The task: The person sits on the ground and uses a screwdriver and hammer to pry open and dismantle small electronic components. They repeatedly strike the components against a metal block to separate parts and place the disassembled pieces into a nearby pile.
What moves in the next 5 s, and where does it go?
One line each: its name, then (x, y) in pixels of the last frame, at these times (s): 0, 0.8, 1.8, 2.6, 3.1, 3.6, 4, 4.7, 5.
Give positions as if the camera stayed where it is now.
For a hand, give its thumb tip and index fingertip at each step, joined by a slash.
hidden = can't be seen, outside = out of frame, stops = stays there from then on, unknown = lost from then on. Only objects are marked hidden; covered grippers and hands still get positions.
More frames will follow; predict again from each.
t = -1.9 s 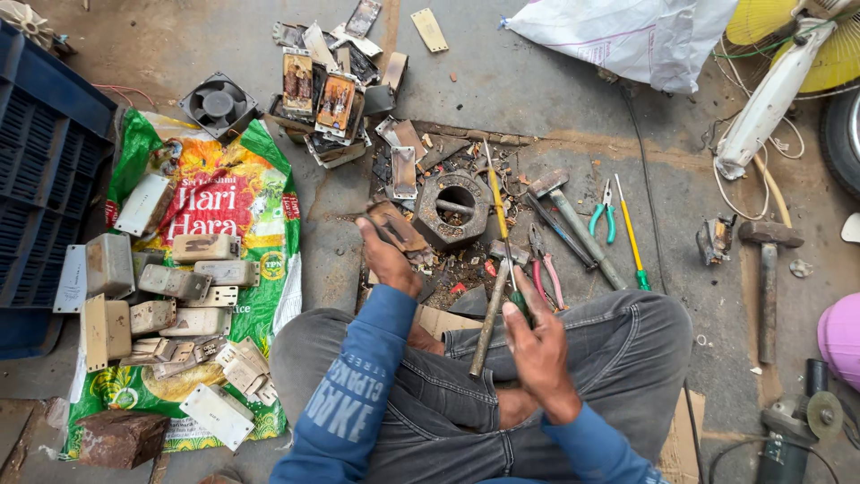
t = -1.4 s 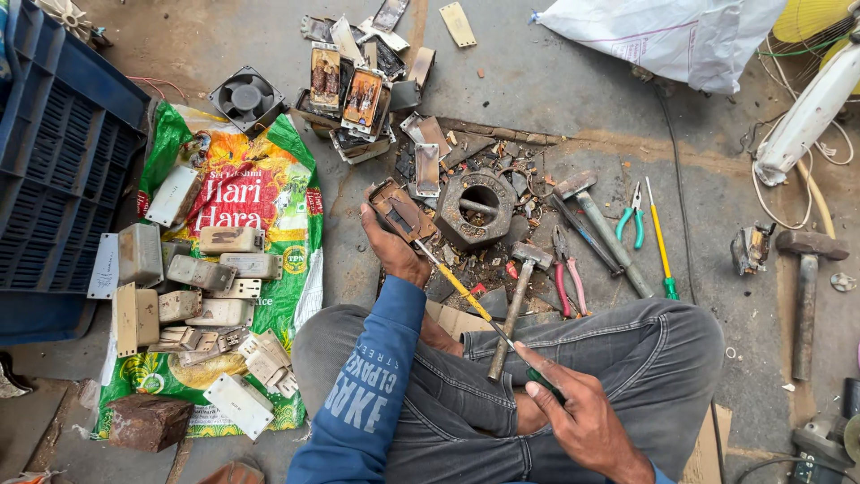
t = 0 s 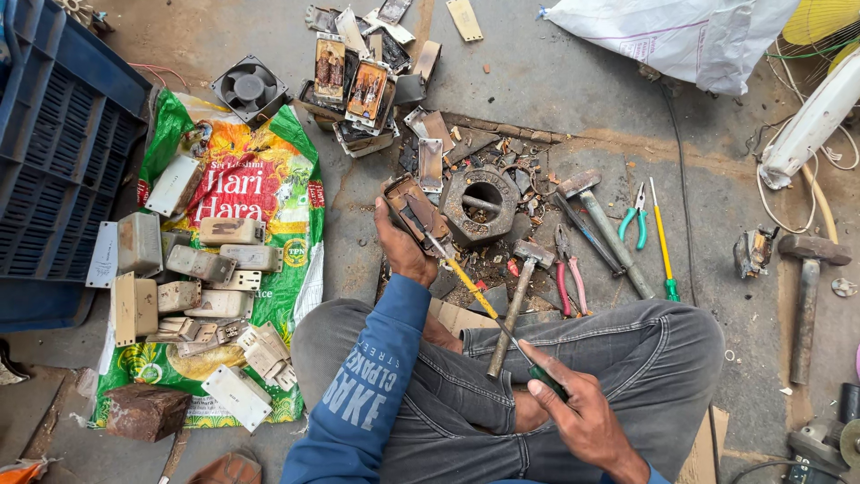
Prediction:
small grey rectangular electronic component: (415, 215) (399, 213) (383, 221) (390, 219) (433, 233) (420, 222) (413, 215) (411, 218) (402, 221)
long yellow screwdriver with dark green handle: (497, 320) (480, 325) (482, 278) (486, 318) (503, 253) (548, 307) (500, 309) (484, 324) (468, 326)
left hand: (376, 202)/(410, 188) (364, 219)/(375, 190) (347, 224)/(362, 208) (346, 218)/(369, 197) (386, 221)/(416, 207) (376, 201)/(412, 192) (369, 203)/(404, 190) (384, 219)/(415, 203) (381, 225)/(401, 205)
right hand: (534, 386)/(525, 345) (507, 390)/(500, 351) (482, 347)/(490, 310) (521, 382)/(514, 342) (512, 336)/(514, 297) (543, 364)/(547, 329) (532, 375)/(529, 337) (523, 382)/(502, 354) (499, 383)/(483, 351)

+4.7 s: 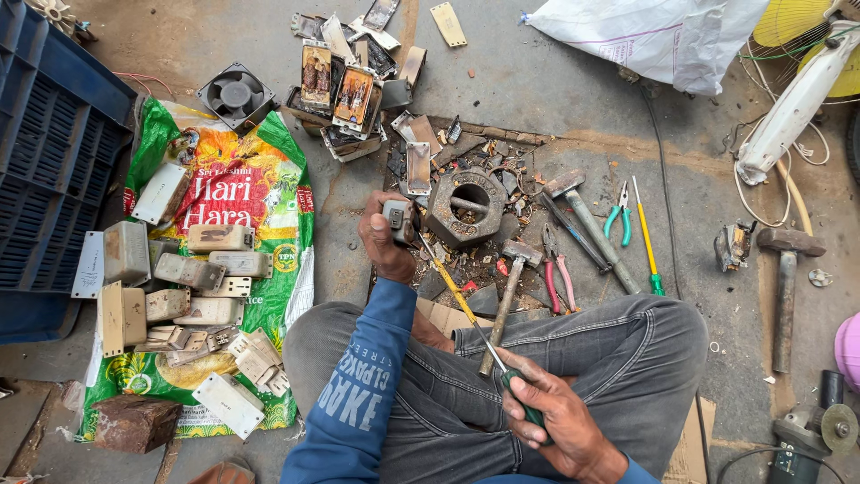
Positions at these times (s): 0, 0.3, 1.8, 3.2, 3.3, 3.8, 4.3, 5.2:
small grey rectangular electronic component: (400, 221) (391, 223) (373, 226) (447, 211) (447, 207) (452, 210) (457, 190) (460, 211)
long yellow screwdriver with dark green handle: (476, 324) (459, 326) (445, 301) (520, 230) (514, 224) (515, 209) hidden hidden
left hand: (374, 222)/(404, 206) (371, 227)/(390, 207) (327, 226)/(347, 207) (457, 213)/(406, 190) (461, 217)/(408, 191) (484, 236)/(423, 189) (485, 209)/(418, 153) (477, 243)/(439, 178)
right hand: (515, 380)/(494, 353) (492, 381)/(475, 351) (460, 363)/(456, 328) (514, 235)/(516, 211) (512, 232)/(513, 204) (506, 208)/(503, 183) unknown

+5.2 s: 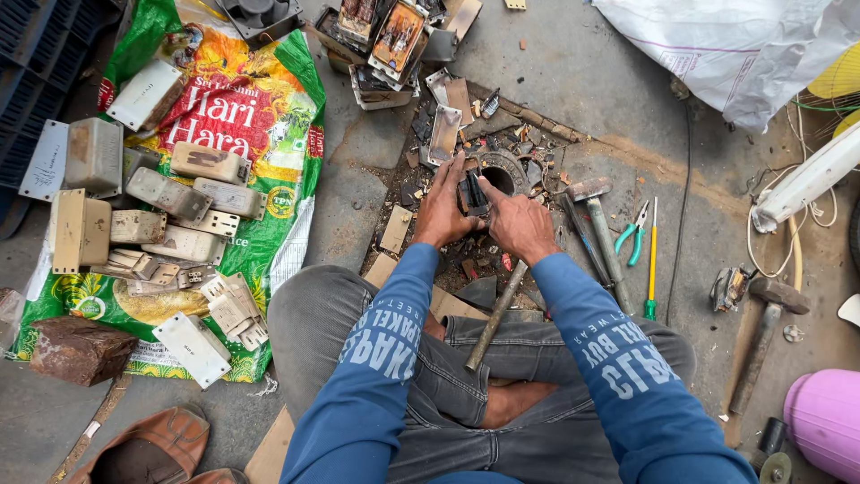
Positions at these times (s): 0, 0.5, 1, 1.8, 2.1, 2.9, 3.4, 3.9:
long yellow screwdriver with dark green handle: hidden hidden hidden hidden hidden (566, 258) (583, 259) (586, 274)
left hand: (481, 228)/(459, 151) (484, 228)/(453, 149) (481, 226)/(455, 143) (478, 230)/(450, 152) (472, 235)/(450, 156) (468, 243)/(442, 163) stops
right hand: (496, 207)/(483, 177) (507, 227)/(488, 193) (509, 213)/(489, 187) (512, 217)/(486, 182) (527, 246)/(497, 213) (503, 232)/(478, 190) (525, 225)/(490, 189) (522, 242)/(490, 206)

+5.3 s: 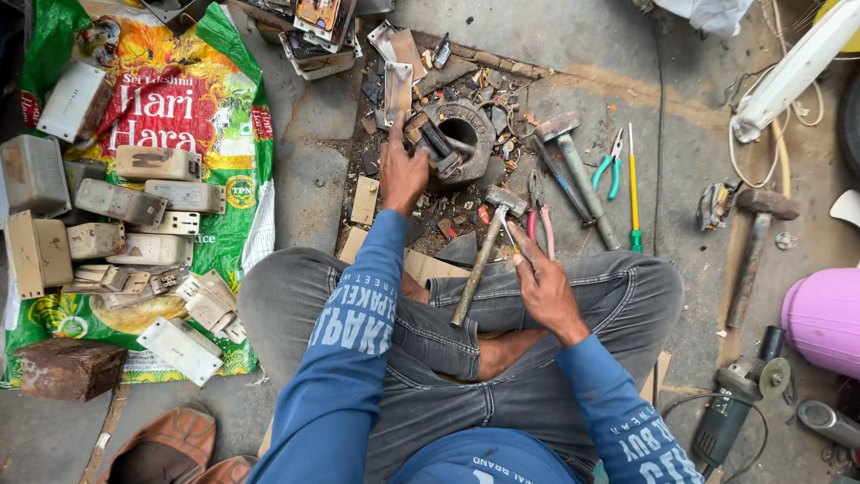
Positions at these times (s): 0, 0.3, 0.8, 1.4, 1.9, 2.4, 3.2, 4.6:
small grey rectangular electronic component: (433, 144) (441, 140) (436, 135) (432, 125) (439, 108) (426, 139) (447, 151) (449, 158)
long yellow screwdriver with dark green handle: (529, 266) (523, 269) (522, 269) (525, 272) (526, 266) (521, 267) (506, 231) (536, 207)
left hand: (432, 146)/(395, 106) (468, 138)/(394, 114) (448, 160)/(442, 102) (440, 133)/(416, 94) (412, 105)/(460, 81) (440, 149)/(398, 111) (438, 195)/(432, 106) (453, 204)/(435, 111)
right hand: (516, 260)/(514, 227) (510, 265)/(508, 230) (507, 264)/(503, 230) (513, 269)/(510, 236) (517, 265)/(513, 233) (510, 264)/(507, 232) (490, 218)/(484, 185) (473, 177)/(454, 149)

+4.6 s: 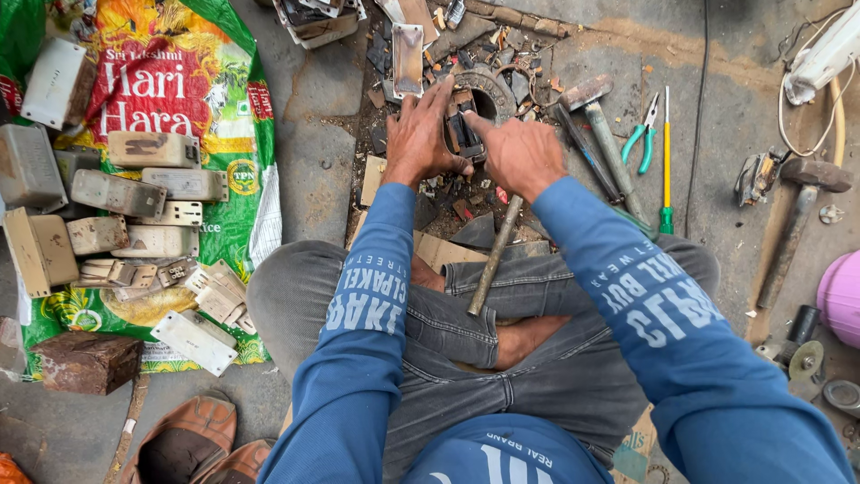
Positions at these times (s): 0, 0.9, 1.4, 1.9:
right hand: (490, 150)/(469, 118) (495, 169)/(473, 136) stops

